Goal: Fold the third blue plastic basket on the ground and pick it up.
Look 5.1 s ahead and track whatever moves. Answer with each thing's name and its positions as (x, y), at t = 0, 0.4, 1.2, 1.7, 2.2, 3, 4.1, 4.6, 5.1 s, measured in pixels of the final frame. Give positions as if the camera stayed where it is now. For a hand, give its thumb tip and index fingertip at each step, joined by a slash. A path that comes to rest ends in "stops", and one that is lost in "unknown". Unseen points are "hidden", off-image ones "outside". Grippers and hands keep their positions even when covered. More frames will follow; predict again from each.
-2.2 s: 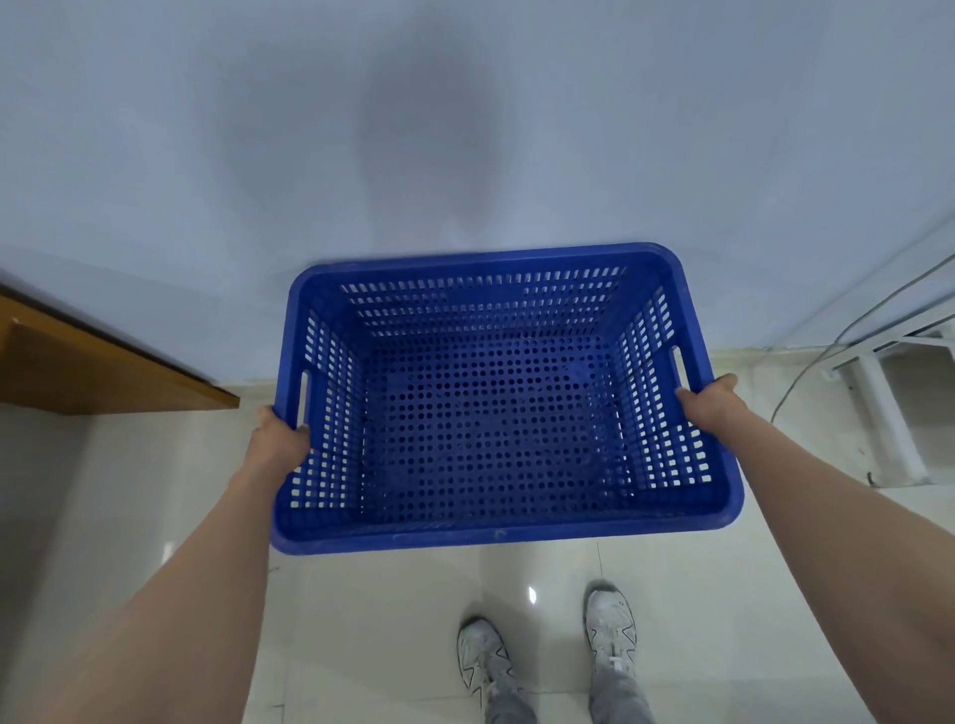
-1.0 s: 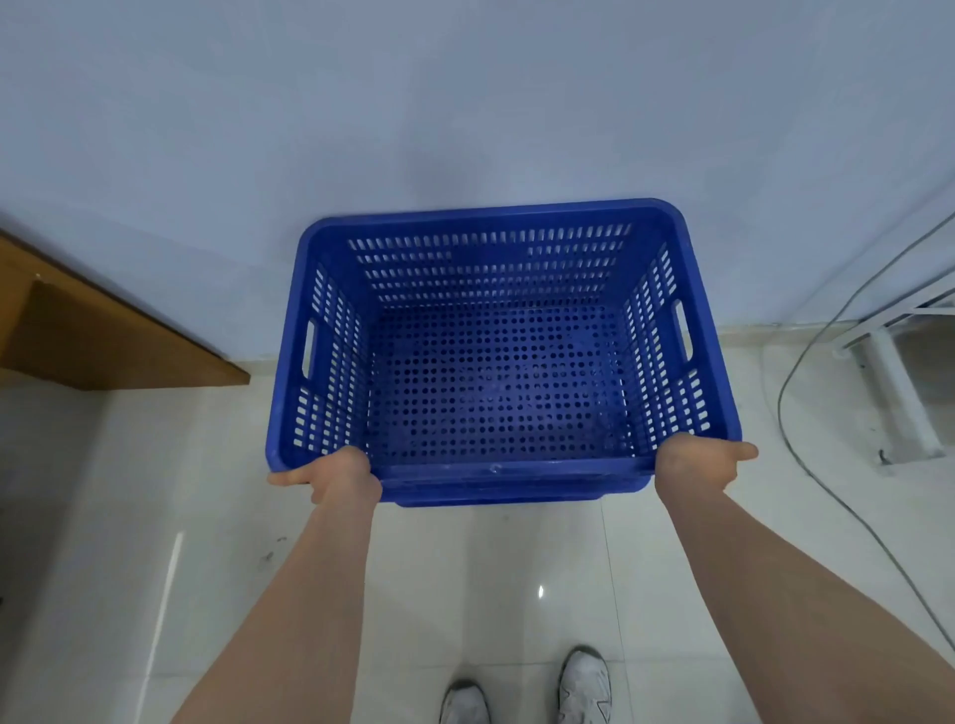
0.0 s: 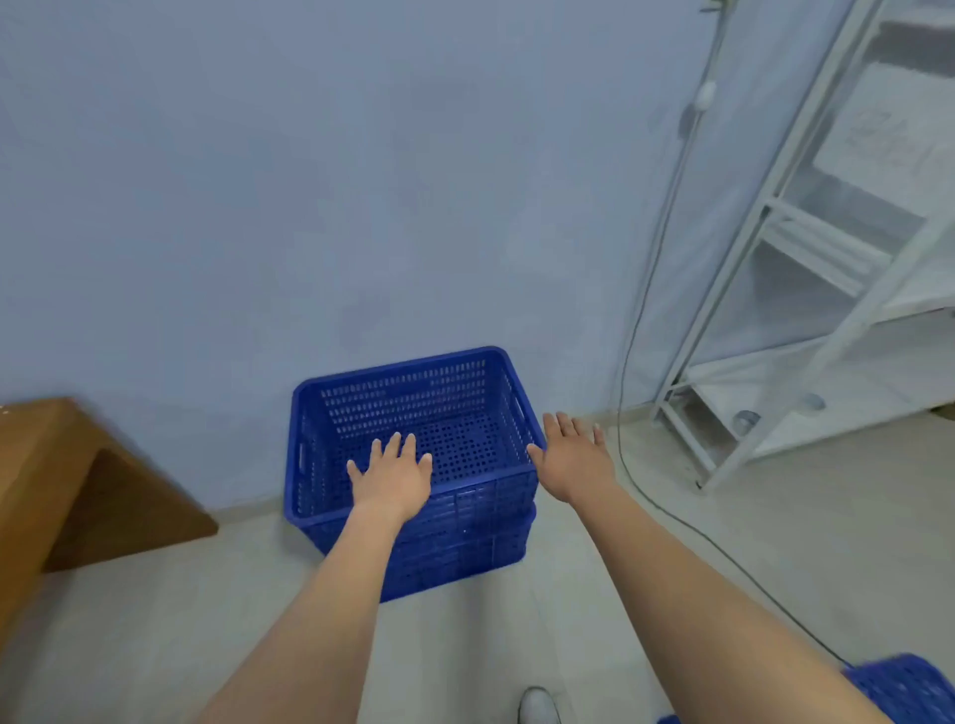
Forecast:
bright blue perforated plastic basket: (892, 696) (892, 696) (892, 696) outside outside outside outside outside outside
left hand: (425, 452)/(409, 430) (624, 562)/(612, 517) outside outside/(818, 687) outside/(818, 690) outside outside outside outside
right hand: (533, 440)/(549, 409) (790, 639)/(822, 594) outside outside outside outside outside outside outside

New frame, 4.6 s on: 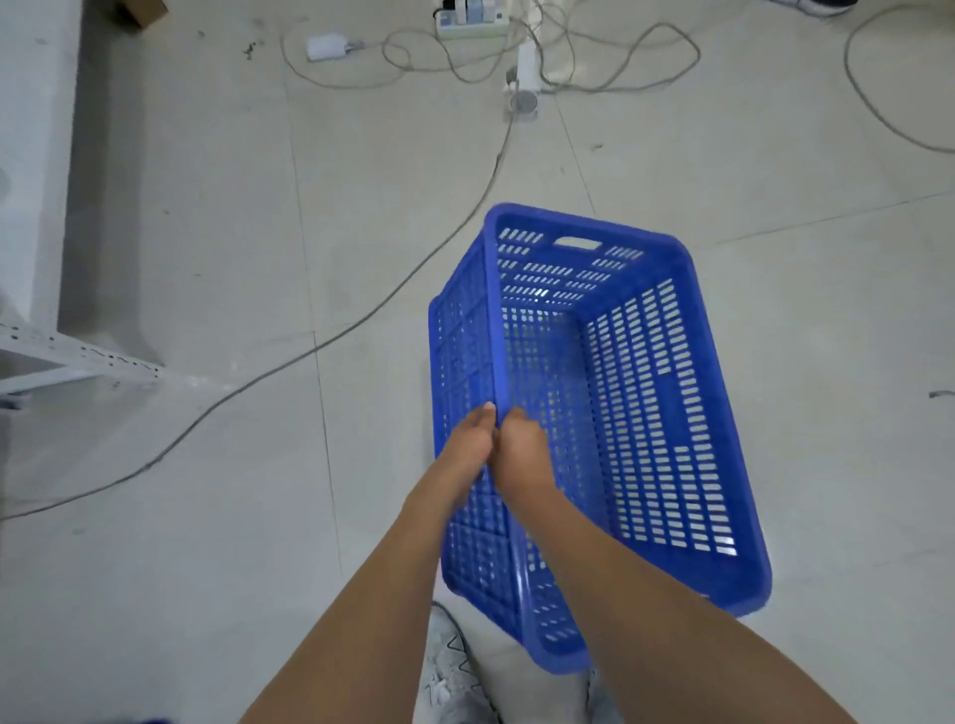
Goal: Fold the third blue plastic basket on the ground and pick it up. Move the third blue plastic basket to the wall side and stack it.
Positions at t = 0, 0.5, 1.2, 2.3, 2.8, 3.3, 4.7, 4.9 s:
bright blue perforated plastic basket: (585, 425) (549, 404) (537, 403) (554, 418) (762, 382) hidden hidden hidden
left hand: (490, 405)/(509, 428) (433, 404)/(435, 404) (425, 411)/(409, 378) (396, 424)/(387, 404) outside unknown
right hand: (506, 424)/(501, 438) (456, 460)/(453, 433) (649, 371)/(655, 370) (703, 362)/(706, 367) outside unknown

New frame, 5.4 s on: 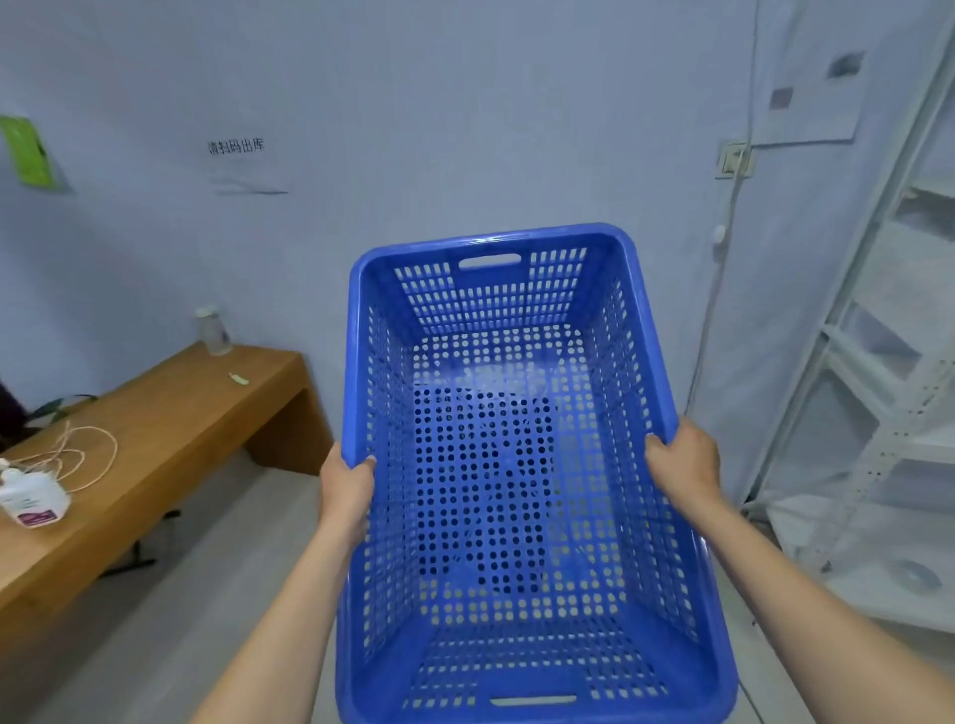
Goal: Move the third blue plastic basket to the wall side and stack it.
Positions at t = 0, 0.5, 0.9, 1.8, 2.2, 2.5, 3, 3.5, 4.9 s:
bright blue perforated plastic basket: (516, 470) (505, 377) (504, 357) (477, 356) (476, 362) (476, 367) (474, 364) (472, 363) (455, 365)
left hand: (371, 455)/(370, 438) (403, 382)/(399, 373) (430, 392)/(418, 387) (424, 395)/(418, 396) (434, 402)/(431, 404) (436, 400)/(433, 402) (434, 388)/(432, 393) (444, 392)/(432, 403) (375, 352)/(362, 344)
right hand: (652, 437)/(661, 446) (584, 338)/(586, 340) (545, 305)/(548, 304) (482, 295)/(484, 294) (480, 309)/(474, 308) (477, 314)/(472, 313) (487, 327)/(485, 320) (526, 334)/(535, 314) (538, 358)/(551, 361)

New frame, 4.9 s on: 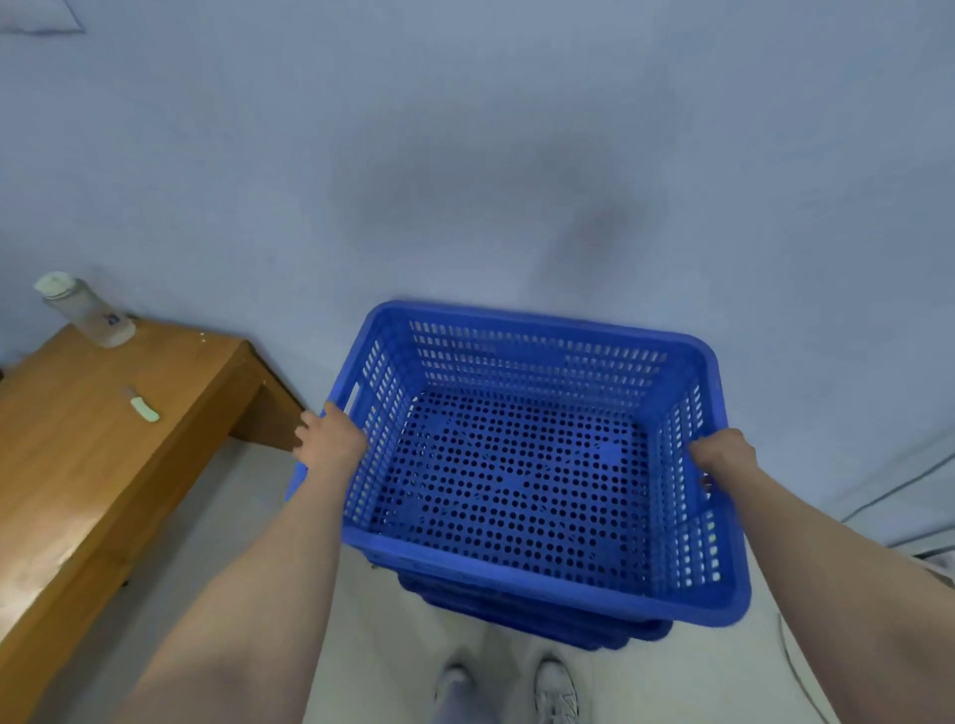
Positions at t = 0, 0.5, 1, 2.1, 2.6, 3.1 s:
left hand: (355, 437)/(327, 410) (352, 401)/(338, 411) (365, 395)/(350, 403) (352, 437)/(338, 437) (344, 439)/(331, 448) (345, 439)/(331, 448)
right hand: (693, 451)/(716, 451) (696, 446)/(707, 464) (709, 445)/(720, 465) (712, 497)/(744, 492) (715, 508)/(733, 526) (720, 507)/(742, 524)

